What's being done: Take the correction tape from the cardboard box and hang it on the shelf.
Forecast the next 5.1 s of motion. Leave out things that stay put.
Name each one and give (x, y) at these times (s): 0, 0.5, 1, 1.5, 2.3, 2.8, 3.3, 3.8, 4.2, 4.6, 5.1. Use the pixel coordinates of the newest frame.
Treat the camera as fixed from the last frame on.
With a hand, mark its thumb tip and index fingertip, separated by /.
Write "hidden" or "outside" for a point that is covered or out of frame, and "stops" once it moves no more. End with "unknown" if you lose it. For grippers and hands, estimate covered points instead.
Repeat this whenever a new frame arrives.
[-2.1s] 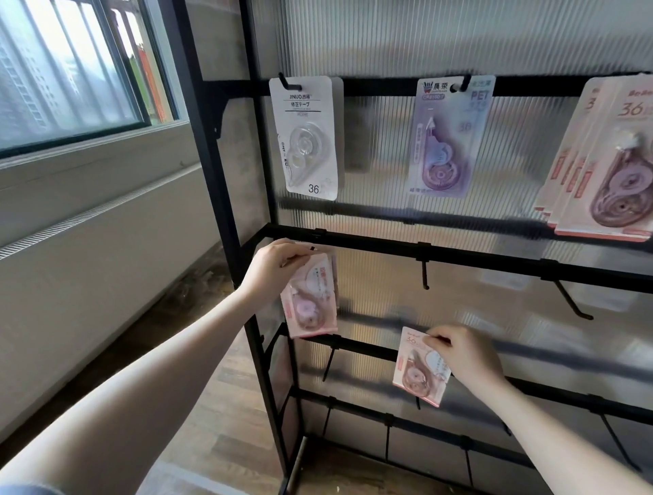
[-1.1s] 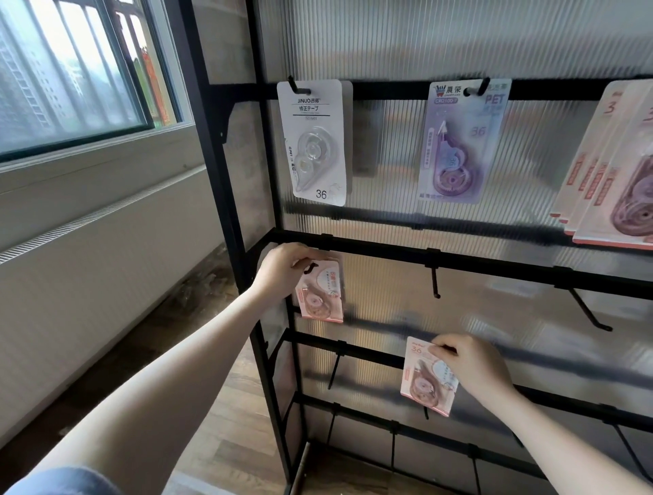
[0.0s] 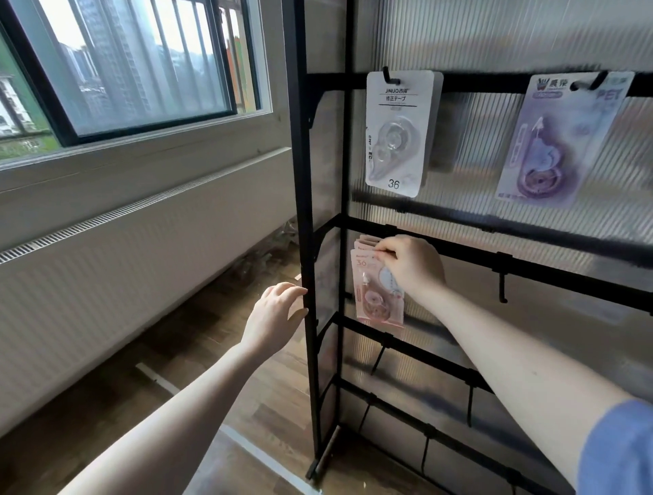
left hand: (306, 307)/(305, 288) (310, 313)/(310, 295) (323, 325)/(322, 306) (401, 400)/(397, 368) outside outside outside outside outside outside outside
right hand: (378, 247)/(374, 247) (376, 246)/(368, 248) (404, 275)/(406, 249) (526, 418)/(529, 393) outside outside outside outside outside outside outside

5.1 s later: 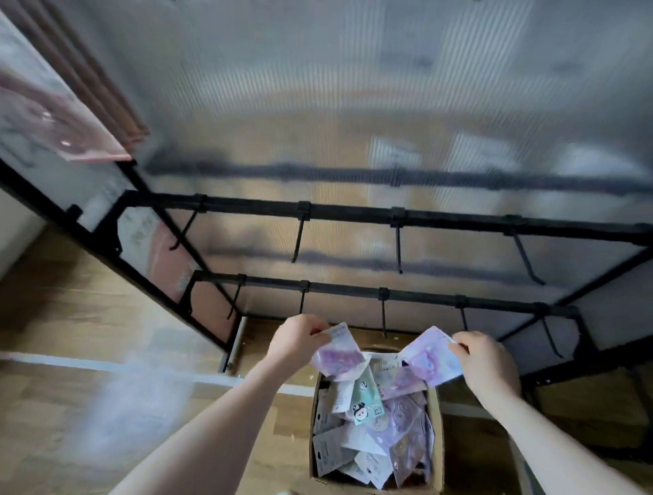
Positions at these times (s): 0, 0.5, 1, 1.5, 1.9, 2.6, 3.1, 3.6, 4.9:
purple PET correction tape pack: (338, 352) (281, 248) outside hidden hidden hidden hidden hidden hidden
purple PET correction tape pack: (433, 357) (459, 277) (450, 21) outside outside outside outside hidden outside
left hand: (329, 332)/(330, 336) (264, 202)/(257, 212) unknown
right hand: (459, 342)/(456, 347) (482, 226)/(493, 253) outside unknown

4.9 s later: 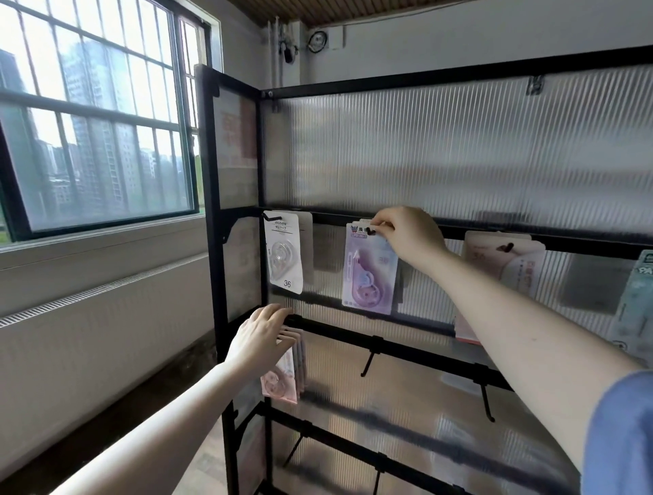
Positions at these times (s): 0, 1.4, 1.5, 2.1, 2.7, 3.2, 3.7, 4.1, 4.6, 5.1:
left hand: (296, 333)/(290, 303) outside outside outside outside outside outside outside outside outside
right hand: (378, 221)/(372, 221) outside outside outside outside outside outside outside outside outside

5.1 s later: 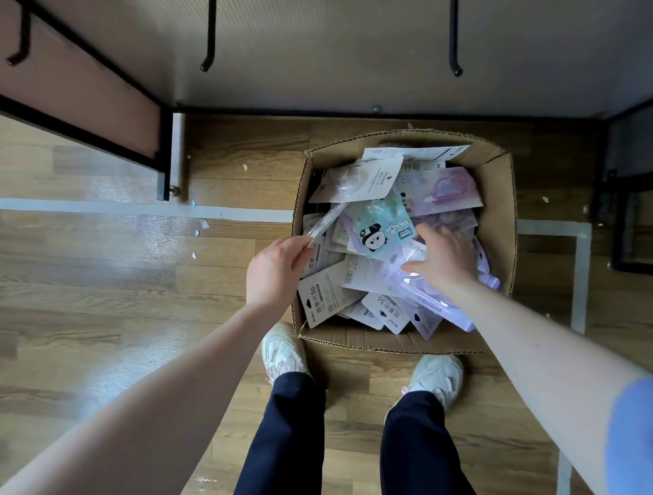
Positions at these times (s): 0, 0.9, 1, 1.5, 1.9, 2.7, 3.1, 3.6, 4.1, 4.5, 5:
white correction tape pack: (325, 223) (333, 200) (318, 156) hidden hidden hidden hidden hidden hidden hidden hidden
small violet correction tape pack: (437, 287) (532, 218) (604, 191) hidden hidden hidden hidden hidden hidden hidden hidden
left hand: (308, 246)/(307, 246) (314, 172)/(297, 193) (296, 123)/(281, 147) unknown
right hand: (402, 266)/(420, 242) (584, 152)/(561, 132) outside unknown

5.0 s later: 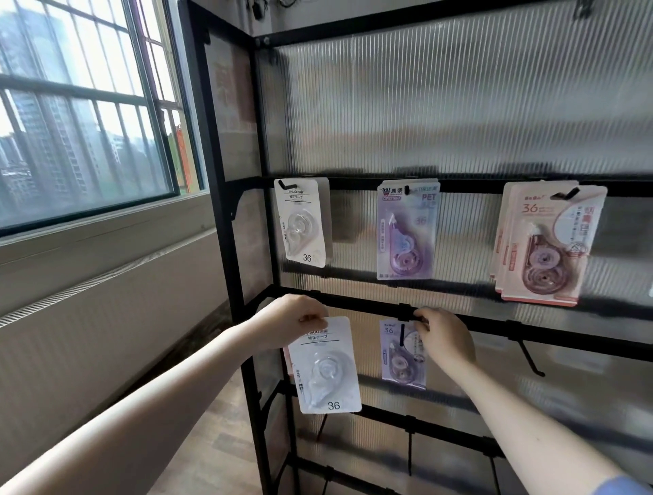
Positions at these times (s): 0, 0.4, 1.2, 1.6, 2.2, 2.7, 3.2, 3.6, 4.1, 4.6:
white correction tape pack: (323, 365) (318, 319) (292, 227) (291, 223) (294, 228) (297, 226) (292, 224) (292, 224) (292, 224) hidden
left hand: (324, 324)/(321, 325) (313, 276)/(314, 275) (286, 185)/(288, 180) (279, 176)/(282, 174) (288, 178)/(296, 184) (272, 185)/(290, 169) (290, 254)/(271, 217) (337, 357)/(316, 314) (429, 446)/(404, 399) outside
right hand: (419, 317)/(415, 309) (406, 315)/(403, 306) (410, 314)/(408, 305) (410, 312)/(407, 305) (409, 312)/(406, 307) (421, 320)/(418, 319) (457, 334)/(456, 327) (505, 384)/(503, 365) outside/(611, 461) outside

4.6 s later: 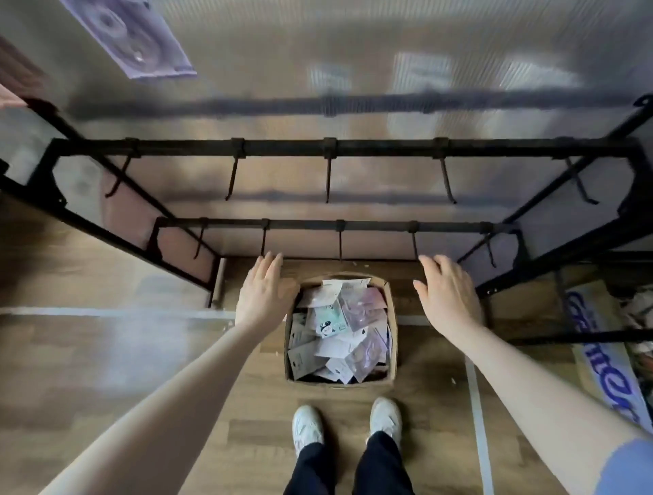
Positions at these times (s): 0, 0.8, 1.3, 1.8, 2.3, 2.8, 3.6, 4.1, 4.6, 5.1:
small pink correction tape pack: (335, 347) (335, 347) (335, 347) (334, 350) (333, 356) (337, 351) (327, 342) (324, 330) (295, 282) (203, 222)
small violet correction tape pack: (365, 355) (365, 355) (365, 355) (365, 355) (375, 352) (377, 354) (375, 354) (373, 322) (374, 279) (365, 214)
left hand: (295, 280)/(276, 248) (327, 361)/(333, 340) (327, 371)/(333, 357) (321, 353)/(324, 353) (301, 353)/(313, 341) (322, 358)/(329, 345) (330, 347)/(337, 341) (319, 315)/(325, 309) (297, 255)/(295, 262) (192, 169)/(197, 171)
right hand: (417, 280)/(424, 257) (395, 347)/(397, 331) (389, 351)/(383, 337) (380, 366)/(353, 355) (373, 371)/(367, 363) (382, 373)/(377, 373) (387, 367)/(379, 367) (380, 313)/(376, 312) (379, 262)/(378, 266) (378, 182)/(378, 197)

